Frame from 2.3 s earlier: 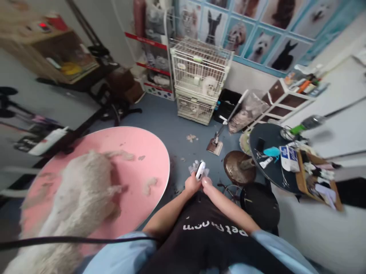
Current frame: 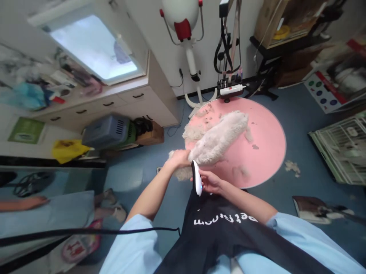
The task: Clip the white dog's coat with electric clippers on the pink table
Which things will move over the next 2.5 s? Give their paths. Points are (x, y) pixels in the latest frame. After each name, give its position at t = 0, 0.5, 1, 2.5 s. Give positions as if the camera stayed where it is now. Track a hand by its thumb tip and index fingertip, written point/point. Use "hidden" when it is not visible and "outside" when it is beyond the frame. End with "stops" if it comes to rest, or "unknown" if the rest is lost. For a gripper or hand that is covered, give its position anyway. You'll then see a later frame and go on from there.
black and white electric clippers: (197, 178) (190, 173) (194, 168) (209, 161)
left hand: (192, 163)/(190, 157) (193, 162)/(192, 155) (192, 164)/(191, 156) (196, 157)/(199, 143)
right hand: (196, 170)/(194, 177) (192, 167)/(191, 170) (196, 163)/(197, 167) (210, 156)/(211, 161)

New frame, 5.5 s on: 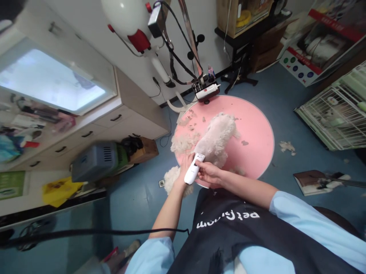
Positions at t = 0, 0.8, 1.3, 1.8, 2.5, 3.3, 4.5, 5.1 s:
black and white electric clippers: (194, 169) (215, 163) (211, 170) (213, 168) (216, 167) (216, 164) (222, 148) (226, 140)
white dog: (208, 143) (206, 142) (206, 141) (204, 140) (206, 140) (207, 139) (204, 140) (204, 137)
left hand: (198, 164)/(196, 154) (200, 157)/(195, 144) (201, 157)/(194, 146) (198, 156)/(194, 148) (201, 156)/(194, 145) (204, 154)/(195, 143) (207, 152)/(199, 143) (208, 147)/(200, 138)
right hand: (195, 159)/(195, 164) (212, 158)/(214, 162) (210, 157)/(213, 161) unknown

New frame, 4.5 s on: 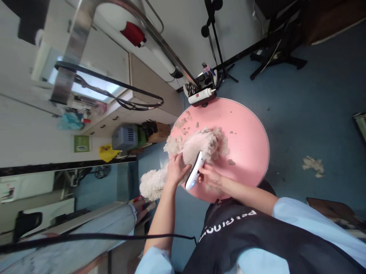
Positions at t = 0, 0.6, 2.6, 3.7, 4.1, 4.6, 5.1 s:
black and white electric clippers: (194, 170) (201, 164) (213, 157) (201, 170) (197, 174) (199, 171) (207, 167)
white dog: (189, 151) (188, 149) (186, 155) (186, 159) (186, 155) stops
left hand: (188, 164)/(183, 153) (190, 161)/(185, 149) (194, 161)/(183, 153) (196, 159)/(188, 150) (194, 159)/(187, 150) stops
right hand: (195, 168)/(196, 168) (203, 158)/(203, 163) (213, 151)/(209, 155) unknown

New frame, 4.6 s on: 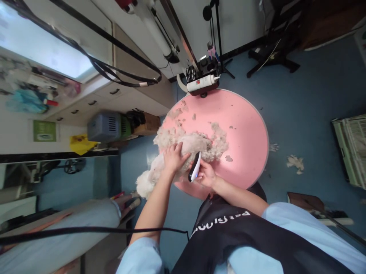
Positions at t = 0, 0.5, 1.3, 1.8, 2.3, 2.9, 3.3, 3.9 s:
black and white electric clippers: (194, 167) (203, 163) (238, 171) (251, 149) (221, 117) (226, 126) (245, 152) (254, 166)
white dog: (180, 150) (180, 149) (180, 153) (180, 155) (180, 156) (180, 156) (184, 161) (186, 159)
right hand: (198, 159)/(192, 163) (204, 155)/(198, 159) (241, 167)/(236, 165) (247, 150)/(245, 148) (215, 126)/(215, 121) (223, 135)/(220, 126) (241, 159)/(239, 148) (245, 171)/(252, 160)

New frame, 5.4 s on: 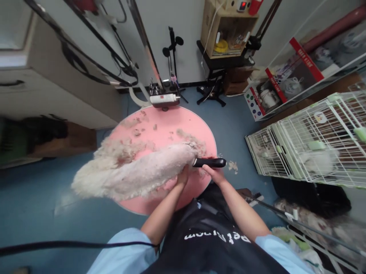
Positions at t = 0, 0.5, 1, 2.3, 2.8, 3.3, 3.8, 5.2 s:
black and white electric clippers: (209, 163) (202, 162) (203, 163) (202, 148) (201, 157) (201, 166) (204, 159) (188, 153)
white dog: (148, 171) (148, 169) (149, 166) (149, 168) (148, 166) (148, 166) (147, 165) (142, 162)
right hand: (204, 166)/(206, 160) (201, 170)/(200, 161) (202, 169)/(198, 161) (200, 158)/(196, 151) (200, 165)/(197, 157) (200, 172)/(197, 163) (200, 168)/(196, 159) (187, 166)/(188, 159)

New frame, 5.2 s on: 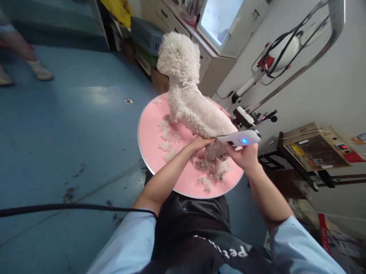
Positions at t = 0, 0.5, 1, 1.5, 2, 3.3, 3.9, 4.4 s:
black and white electric clippers: (238, 139) (229, 146) (219, 164) (230, 163) (223, 163) (234, 165) (223, 171) (232, 163)
left hand: (216, 140)/(215, 136) (216, 138)/(216, 133) (214, 137)/(215, 134) (221, 151)/(220, 143) (223, 149)/(221, 142) (223, 147)/(219, 141) (220, 147)/(216, 140) (220, 150)/(214, 148)
right hand: (221, 147)/(226, 145) (216, 153)/(221, 145) (210, 168)/(211, 157) (220, 168)/(224, 158) (216, 166)/(218, 158) (225, 169)/(226, 162) (217, 172)/(219, 165) (222, 166)/(224, 158)

